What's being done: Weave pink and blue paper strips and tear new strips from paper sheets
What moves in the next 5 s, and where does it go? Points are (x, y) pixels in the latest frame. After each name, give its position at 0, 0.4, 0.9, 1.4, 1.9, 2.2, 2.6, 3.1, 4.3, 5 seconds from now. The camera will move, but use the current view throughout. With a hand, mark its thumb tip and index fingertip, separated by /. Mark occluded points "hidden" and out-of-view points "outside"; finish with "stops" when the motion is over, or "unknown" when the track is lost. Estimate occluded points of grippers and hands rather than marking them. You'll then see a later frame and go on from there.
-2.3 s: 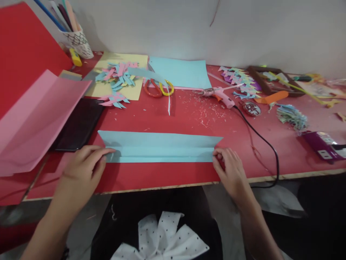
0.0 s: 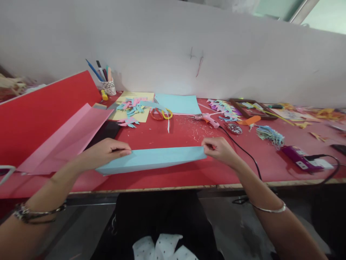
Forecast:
folded light blue paper sheet: (159, 158) (162, 142) (163, 149) (170, 162) (178, 159) (172, 157) (175, 160) (171, 161) (167, 158) (173, 155)
left hand: (132, 151)/(119, 160) (138, 145)/(134, 148) (160, 156)/(161, 157) (159, 151)/(155, 157) (131, 138)/(129, 144) (161, 154)/(163, 144) (172, 159)/(163, 162) (161, 156)/(155, 161) (165, 167)/(162, 174) (145, 163)/(147, 162)
right hand: (206, 148)/(208, 152) (198, 146)/(195, 138) (175, 157)/(178, 161) (182, 159)/(183, 165) (196, 157)/(197, 163) (190, 157)/(189, 160) (178, 156)/(177, 160) (198, 155)/(196, 160) (172, 170)/(176, 175) (177, 165)/(178, 170)

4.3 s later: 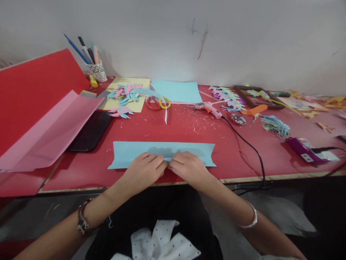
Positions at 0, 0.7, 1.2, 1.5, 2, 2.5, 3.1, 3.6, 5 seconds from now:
folded light blue paper sheet: (163, 152) (170, 149) (163, 153) (163, 152) (159, 151) (162, 148) (161, 157) (170, 155) (164, 154)
left hand: (160, 162)/(158, 169) (138, 159)/(142, 156) (160, 165)/(148, 169) (158, 164)/(144, 168) (152, 161)/(143, 166) (156, 154)/(153, 154) (149, 145)/(145, 152) (108, 144)/(106, 151) (133, 158)/(120, 164)
right hand: (169, 165)/(173, 170) (175, 160)/(176, 165) (186, 159)/(186, 166) (199, 157)/(200, 164) (214, 149)/(211, 151) (180, 150)/(178, 152) (182, 151)/(188, 156) (205, 147)/(211, 154) (213, 146)/(214, 155)

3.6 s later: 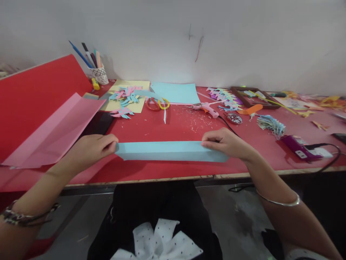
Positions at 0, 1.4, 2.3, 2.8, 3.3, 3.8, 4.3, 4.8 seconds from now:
folded light blue paper sheet: (169, 151) (163, 150) (160, 151) (195, 167) (181, 159) (177, 159) (164, 157) (161, 156)
left hand: (110, 142)/(108, 148) (134, 154)/(122, 160) (131, 173)/(127, 186) (145, 123)/(141, 101) (150, 135)/(147, 140) (152, 140)/(150, 149) (135, 142)/(132, 155) unknown
right hand: (201, 143)/(207, 150) (209, 142)/(210, 151) (192, 140)/(189, 144) (178, 132)/(176, 143) (180, 147)/(171, 139) (157, 146)/(158, 148) (190, 144)/(192, 147) (209, 140)/(212, 144)

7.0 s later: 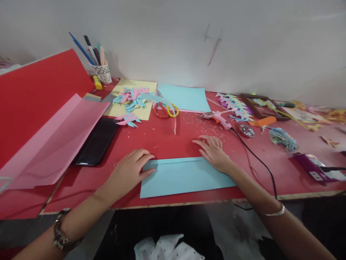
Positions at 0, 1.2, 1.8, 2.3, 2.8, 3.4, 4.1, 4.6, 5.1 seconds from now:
left hand: (154, 166)/(154, 160) (149, 170)/(144, 159) (146, 171)/(141, 162) (145, 172)/(141, 162) (145, 173)/(141, 160) (145, 173)/(141, 161) (145, 172)/(145, 159) (145, 173)/(145, 159) (145, 171)/(153, 160)
right hand: (200, 149)/(193, 143) (151, 160)/(153, 157) (139, 156)/(142, 156) (139, 156)/(144, 157) (142, 155)/(148, 159) (143, 152)/(148, 154) (146, 155)/(152, 155) (148, 153)/(153, 154) (151, 151)/(158, 151)

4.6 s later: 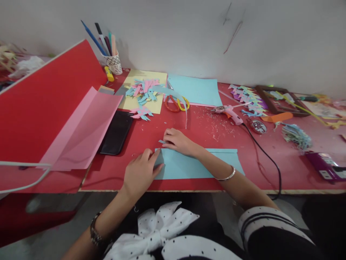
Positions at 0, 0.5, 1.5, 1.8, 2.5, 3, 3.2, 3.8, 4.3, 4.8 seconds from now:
left hand: (159, 163)/(158, 151) (159, 162)/(165, 152) (164, 161)/(171, 152) (164, 162)/(171, 151) (165, 162)/(171, 151) (164, 162)/(172, 151) (164, 162)/(172, 151) (159, 164)/(168, 152) (156, 164)/(165, 152) (153, 165)/(163, 153)
right hand: (161, 145)/(165, 147) (164, 144)/(170, 144) (172, 142)/(176, 145) (173, 148)/(181, 147) (179, 143)/(184, 147) (184, 147)/(188, 150) (183, 145)/(188, 148) (186, 149)/(192, 151) (187, 149)/(195, 151) (189, 147)/(197, 151)

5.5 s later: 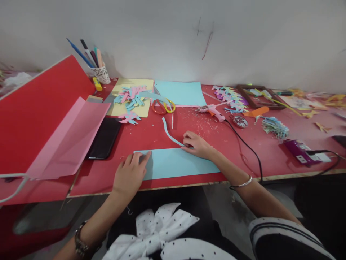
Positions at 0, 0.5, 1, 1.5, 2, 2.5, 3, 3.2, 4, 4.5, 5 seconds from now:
folded light blue paper sheet: (175, 163) (176, 163) (176, 163) (175, 162) (171, 162) (169, 162) (167, 162) (165, 162) (164, 162) (161, 163) (161, 162)
left hand: (138, 165)/(149, 154) (138, 165)/(149, 154) (138, 165)/(149, 153) (138, 166)/(149, 154) (133, 165)/(143, 153) (131, 165)/(142, 153) (129, 165)/(139, 153) (126, 166)/(138, 154) (125, 166)/(136, 154) (122, 166)/(132, 154) (120, 167)/(131, 155)
right hand: (181, 147)/(188, 149) (184, 146)/(191, 149) (186, 145)/(192, 148) (189, 143)/(196, 147) (189, 146)/(195, 149) (190, 145)/(196, 149) (190, 145)/(196, 148) (191, 145)/(195, 148) (193, 143)/(195, 148) stops

